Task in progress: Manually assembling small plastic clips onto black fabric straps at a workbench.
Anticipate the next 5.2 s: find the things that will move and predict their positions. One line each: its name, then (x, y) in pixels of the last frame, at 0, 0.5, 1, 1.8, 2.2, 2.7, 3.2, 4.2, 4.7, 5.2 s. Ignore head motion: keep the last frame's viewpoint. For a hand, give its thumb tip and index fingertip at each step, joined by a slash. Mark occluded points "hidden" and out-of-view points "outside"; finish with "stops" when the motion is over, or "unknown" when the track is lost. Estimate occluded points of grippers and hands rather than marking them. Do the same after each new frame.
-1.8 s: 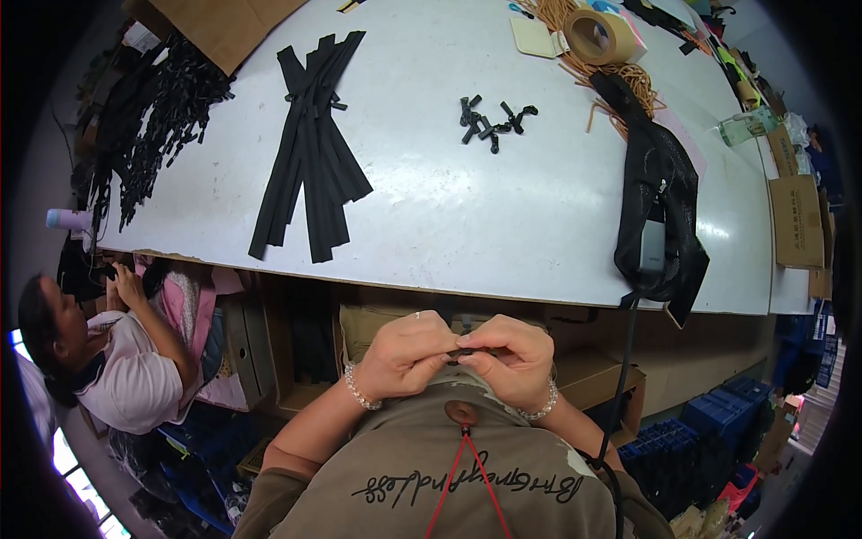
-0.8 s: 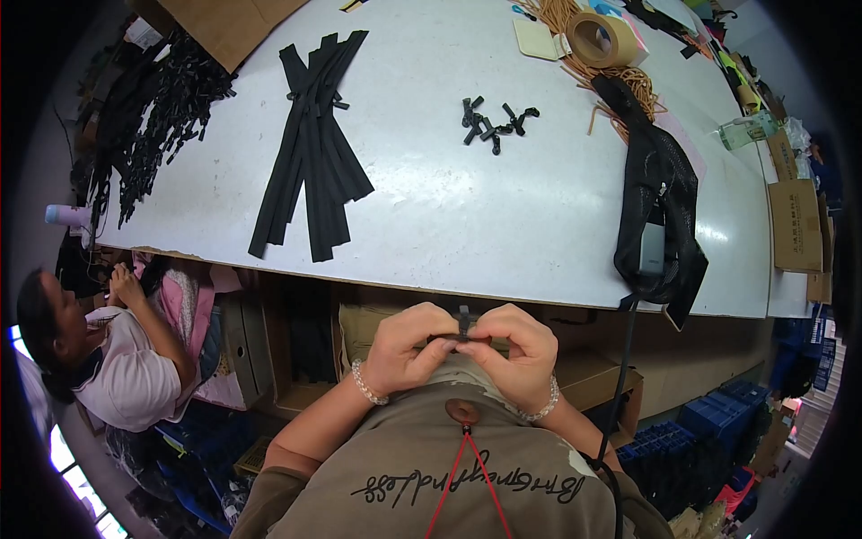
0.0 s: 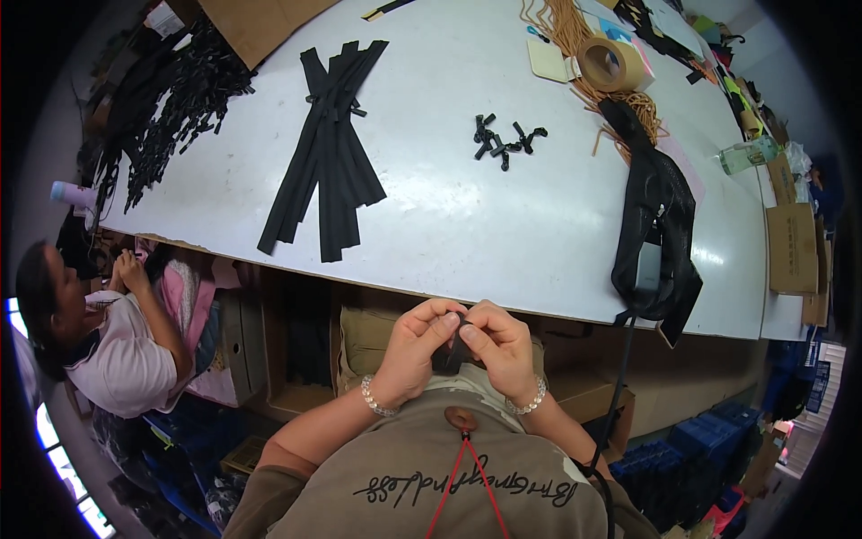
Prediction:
black fabric zipper strap: (454, 350) (452, 341) (455, 346) (456, 348) (456, 343) (455, 342) (456, 342) (465, 342) (466, 336) (466, 331)
left hand: (456, 321)/(465, 315) (444, 306)/(460, 301) (453, 315)/(464, 307) (454, 324)/(458, 311) (457, 318)/(457, 316) (453, 313)/(459, 311) (455, 312)/(460, 312) (460, 340)/(457, 330) (463, 341)/(459, 327) (462, 341)/(461, 335)
right hand: (468, 331)/(464, 334) (473, 321)/(472, 330) (473, 323)/(478, 334) (469, 325)/(469, 329) (473, 322)/(471, 321) (474, 318)/(474, 318) (475, 314)/(476, 313) (477, 343)/(481, 337) (477, 342)/(478, 336) (481, 340)/(488, 336)

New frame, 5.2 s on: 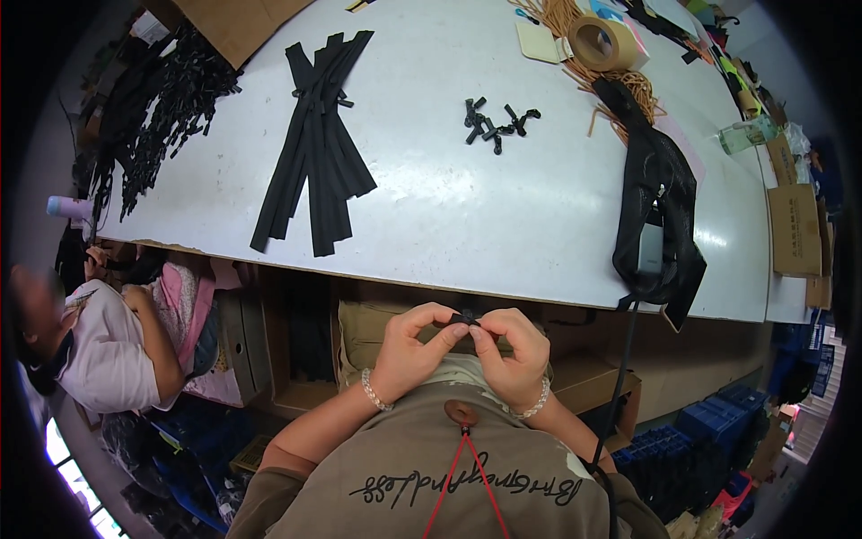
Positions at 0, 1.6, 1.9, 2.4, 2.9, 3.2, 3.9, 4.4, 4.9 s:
black fabric zipper strap: (463, 321) (466, 320) (467, 323) (461, 329) (453, 340) (452, 340) (449, 343) (450, 337) (443, 338)
small black slider clip: (469, 317) (471, 309) (471, 309) (465, 296) hidden hidden hidden hidden hidden
left hand: (460, 332)/(459, 325) (462, 327)/(459, 322) (461, 328)/(461, 323) (457, 324)/(457, 311) (457, 318)/(470, 309) (448, 313)/(462, 307) (447, 317)/(459, 311) (448, 309)/(460, 297) (443, 305)/(457, 302)
right hand: (479, 330)/(486, 325) (474, 322)/(477, 314) (472, 328)/(479, 316) (470, 329)/(475, 312) (465, 327)/(464, 324) (462, 326)/(464, 326) (459, 328)/(460, 333) (462, 314)/(458, 328) (452, 323)/(457, 324)

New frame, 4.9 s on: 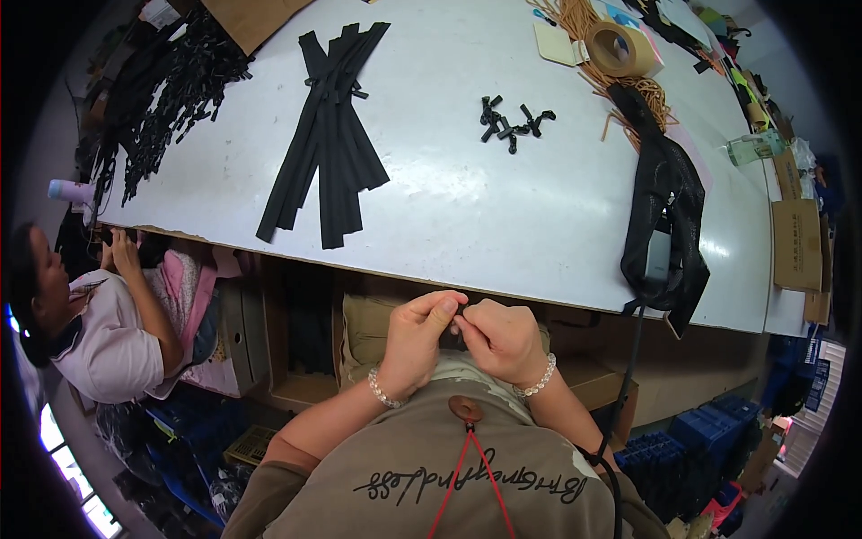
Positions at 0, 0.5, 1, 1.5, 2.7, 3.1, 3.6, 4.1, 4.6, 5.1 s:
black fabric zipper strap: (453, 336) (449, 321) (466, 331) (457, 332) (465, 346) (463, 350) stops
small black slider clip: hidden (459, 291) (466, 294) (463, 308) (463, 315) hidden hidden hidden (466, 325) (464, 325)
left hand: (454, 302)/(467, 300) (448, 284)/(461, 283) (456, 324)/(455, 317) (453, 313)/(457, 298) (454, 314)/(466, 309) (453, 315)/(467, 313) (452, 316)/(464, 315) (456, 320)/(467, 321) stops
right hand: (462, 321)/(467, 322) (477, 316)/(468, 312) (478, 338)/(478, 308) (477, 328)/(475, 314) (475, 327)/(486, 343) (475, 330)/(483, 343) stops

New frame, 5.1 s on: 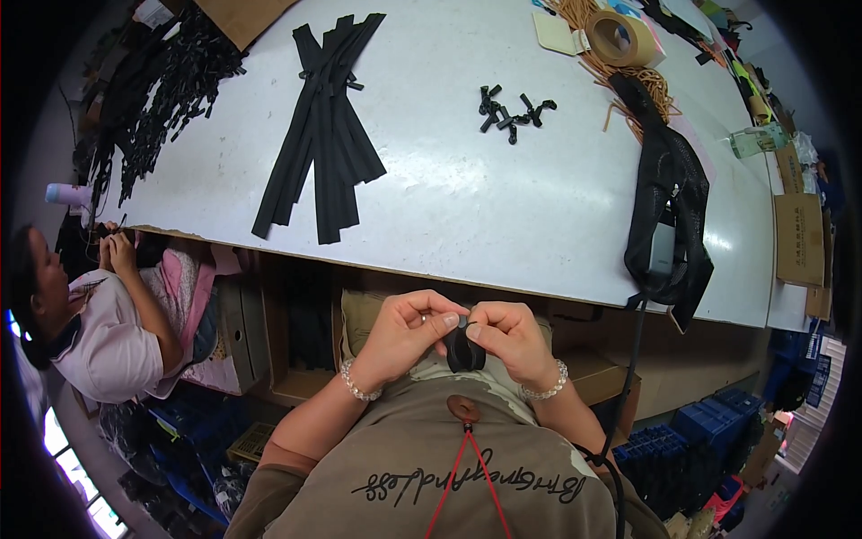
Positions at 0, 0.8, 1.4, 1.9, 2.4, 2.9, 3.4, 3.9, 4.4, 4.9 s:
black fabric zipper strap: (463, 349) (466, 332) (465, 321) (464, 333) (460, 319) (464, 331) (464, 332) (449, 344) (449, 356) (449, 355)
small black slider clip: (463, 321) (469, 313) (474, 307) (464, 323) (466, 325) (467, 306) (470, 319) (466, 321) stops
left hand: (456, 319)/(465, 315) (458, 322)/(464, 306) (453, 335)/(455, 321) (458, 339)/(456, 325) (458, 337)/(451, 329) (457, 335)/(456, 328) (459, 338)/(460, 327) (453, 319)/(464, 311) stops
right hand: (473, 329)/(479, 343) (477, 320)/(478, 322) (478, 335)/(476, 331) (480, 334)/(476, 331) (476, 338)/(475, 326) (469, 338)/(469, 319) (469, 344)/(475, 320) (469, 329)/(468, 335) stops

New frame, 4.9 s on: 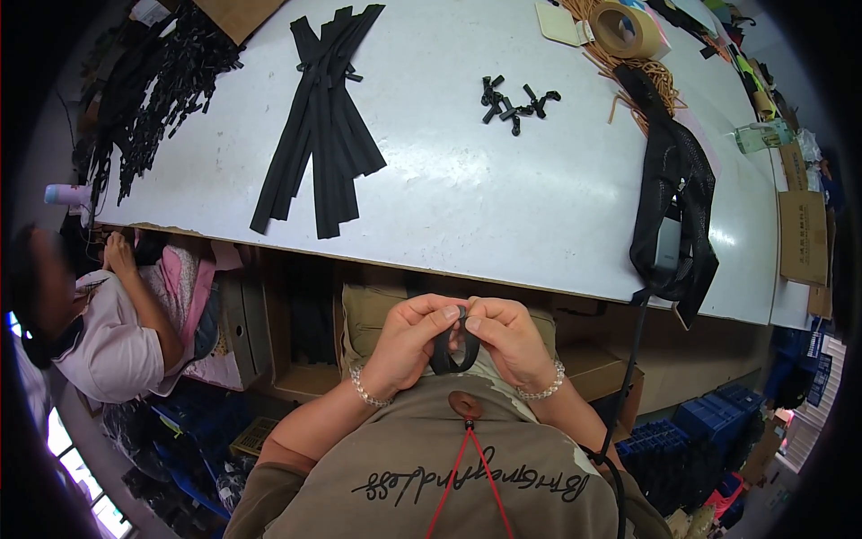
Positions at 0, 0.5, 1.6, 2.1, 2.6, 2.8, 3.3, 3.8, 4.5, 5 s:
black fabric zipper strap: (451, 352) (451, 351) (451, 341) (457, 333) (464, 315) stops
left hand: (453, 310)/(465, 309) (457, 316)/(467, 314) (452, 315)/(462, 304) (461, 311)/(467, 301) (464, 292)/(466, 291) (462, 291)/(468, 289) (461, 293)/(466, 292) (463, 299)/(465, 295) (464, 306)/(465, 301) (461, 291)/(467, 291)
right hand: (469, 322)/(471, 336) (473, 324)/(478, 341) (469, 323)/(469, 332) (477, 313)/(475, 321) (483, 296)/(483, 293) (487, 294)/(484, 293) (487, 292)/(485, 293) (488, 303)/(486, 301) (486, 312)/(489, 305) (483, 295)/(480, 296)

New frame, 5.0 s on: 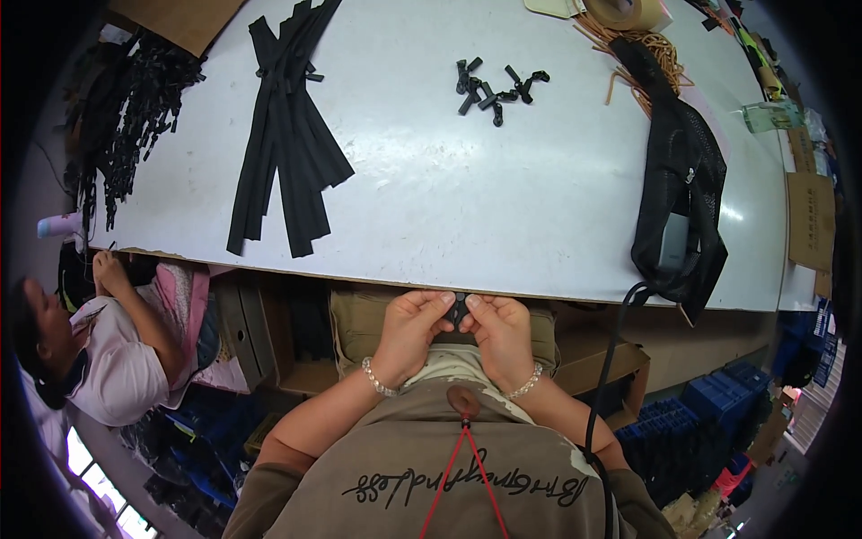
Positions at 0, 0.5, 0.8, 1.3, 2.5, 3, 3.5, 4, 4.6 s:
black fabric zipper strap: (457, 318) (458, 319) (455, 319) (456, 321) (448, 326) (458, 353) (421, 321) (440, 319) (443, 293)
small black slider clip: hidden hidden hidden hidden hidden hidden hidden (442, 338) (444, 306)
left hand: (447, 297)/(455, 296) (449, 306)/(451, 301) (448, 303)/(449, 296) (445, 308)/(451, 304) (443, 266)/(446, 282) (462, 297)/(457, 315) (367, 225)/(400, 263) (435, 277)/(451, 278) (425, 217)/(447, 218)
right hand: (472, 301)/(468, 301) (475, 304)/(472, 302) (473, 301)/(471, 298) (474, 306)/(471, 304) (455, 301)/(445, 300) (457, 324)/(450, 337) (444, 353)/(435, 352) (448, 337)/(430, 338) (453, 315)/(438, 320)

